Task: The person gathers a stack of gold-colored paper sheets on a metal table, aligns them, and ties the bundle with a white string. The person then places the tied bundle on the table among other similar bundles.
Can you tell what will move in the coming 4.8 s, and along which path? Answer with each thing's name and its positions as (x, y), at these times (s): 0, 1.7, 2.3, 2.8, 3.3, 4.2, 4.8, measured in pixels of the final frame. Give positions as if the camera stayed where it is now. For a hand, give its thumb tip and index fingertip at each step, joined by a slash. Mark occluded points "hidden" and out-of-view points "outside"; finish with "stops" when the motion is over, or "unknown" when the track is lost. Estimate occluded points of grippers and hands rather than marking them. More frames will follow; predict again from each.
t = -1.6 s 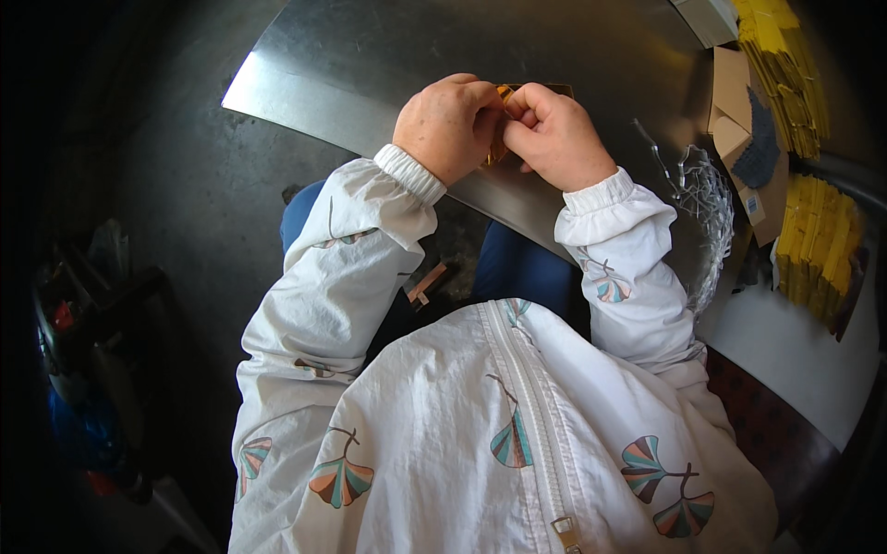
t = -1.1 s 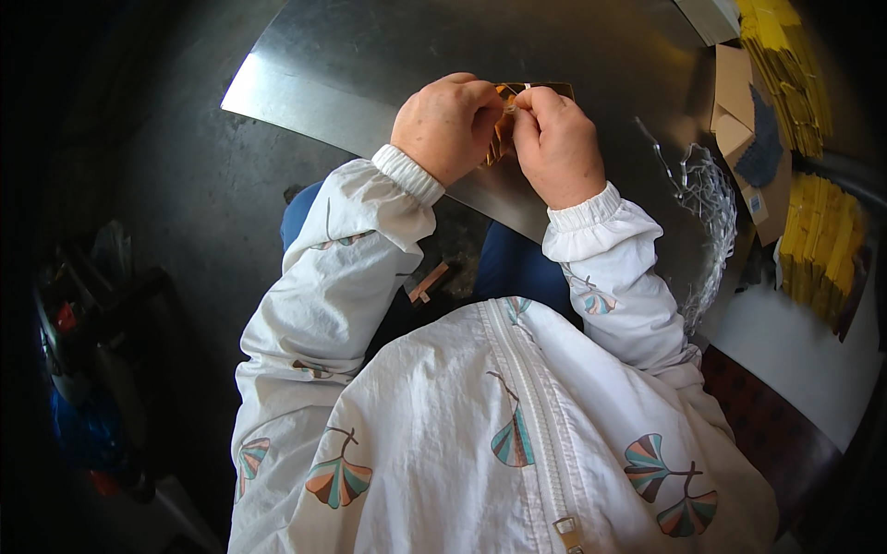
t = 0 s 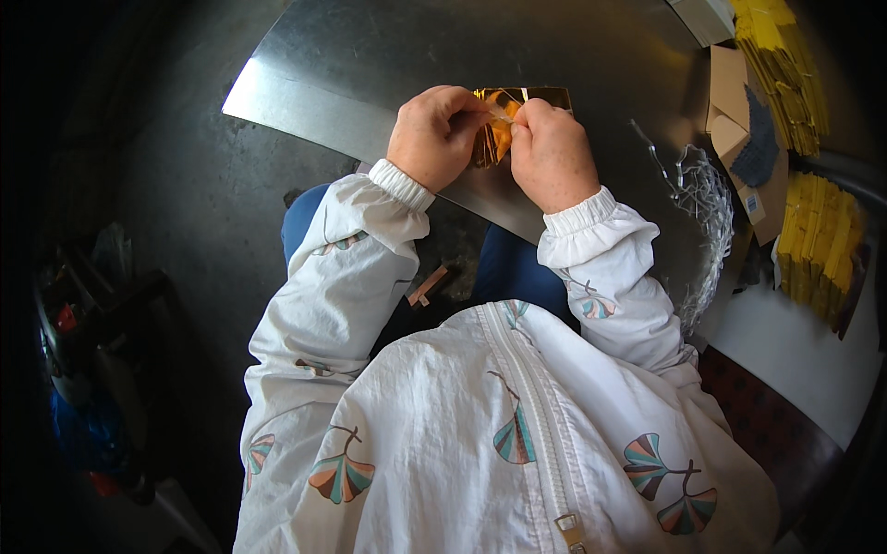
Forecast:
gold paper bundle tied with white string: (507, 122) (542, 108) (670, 252) (699, 292) (631, 223) (636, 202) (651, 203)
left hand: (476, 114)/(478, 108) (528, 120)/(499, 75) (648, 329)/(599, 146) (669, 363)/(646, 171) (602, 174)/(607, 126) (568, 126)/(614, 89) (579, 141)/(627, 115)
right hand: (517, 121)/(522, 122) (578, 129)/(589, 96) (692, 328)/(720, 172) (755, 359)/(738, 198) (717, 239)/(687, 175) (720, 201)/(694, 157) (738, 204)/(691, 168)

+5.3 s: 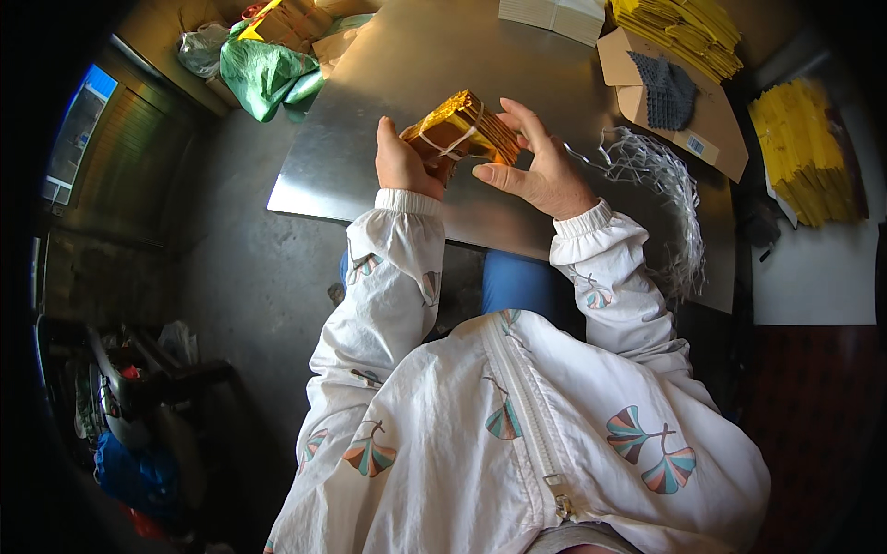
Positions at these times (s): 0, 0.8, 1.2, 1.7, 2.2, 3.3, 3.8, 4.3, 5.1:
gold paper bundle tied with white string: (459, 134) (446, 111) (456, 53) (453, 54) (453, 51) (469, 51) outside outside outside
left hand: (383, 123)/(432, 117) (405, 101)/(440, 96) (418, 56)/(449, 49) (444, 40)/(445, 43) (443, 43)/(443, 44) (453, 39)/(454, 45) (423, 53)/(406, 45) (420, 59)/(404, 49) (419, 63)/(403, 52)
right hand: (475, 163)/(499, 105) (501, 121)/(489, 104) (446, 72)/(467, 55) (453, 70)/(463, 56) (460, 54)/(480, 48) (467, 70)/(484, 62) outside outside (558, 1)/(567, 7)

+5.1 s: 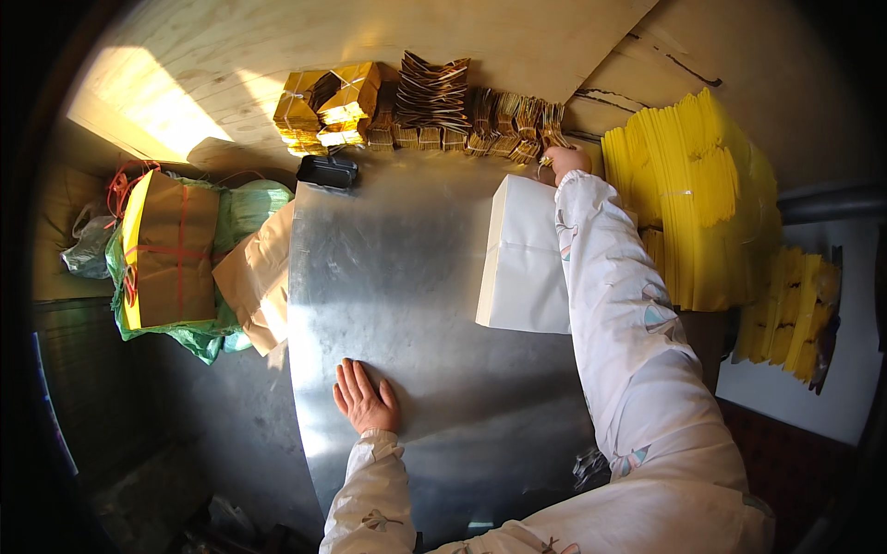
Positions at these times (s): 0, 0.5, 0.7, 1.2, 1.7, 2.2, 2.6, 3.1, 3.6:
right hand: (543, 146)/(553, 148) (537, 136)/(542, 130) (536, 137)/(541, 132) (556, 122)/(558, 136) (600, 302)/(609, 284) (571, 263)/(585, 257) (572, 259)/(579, 260) (567, 256)/(571, 259) (569, 257)/(580, 254)

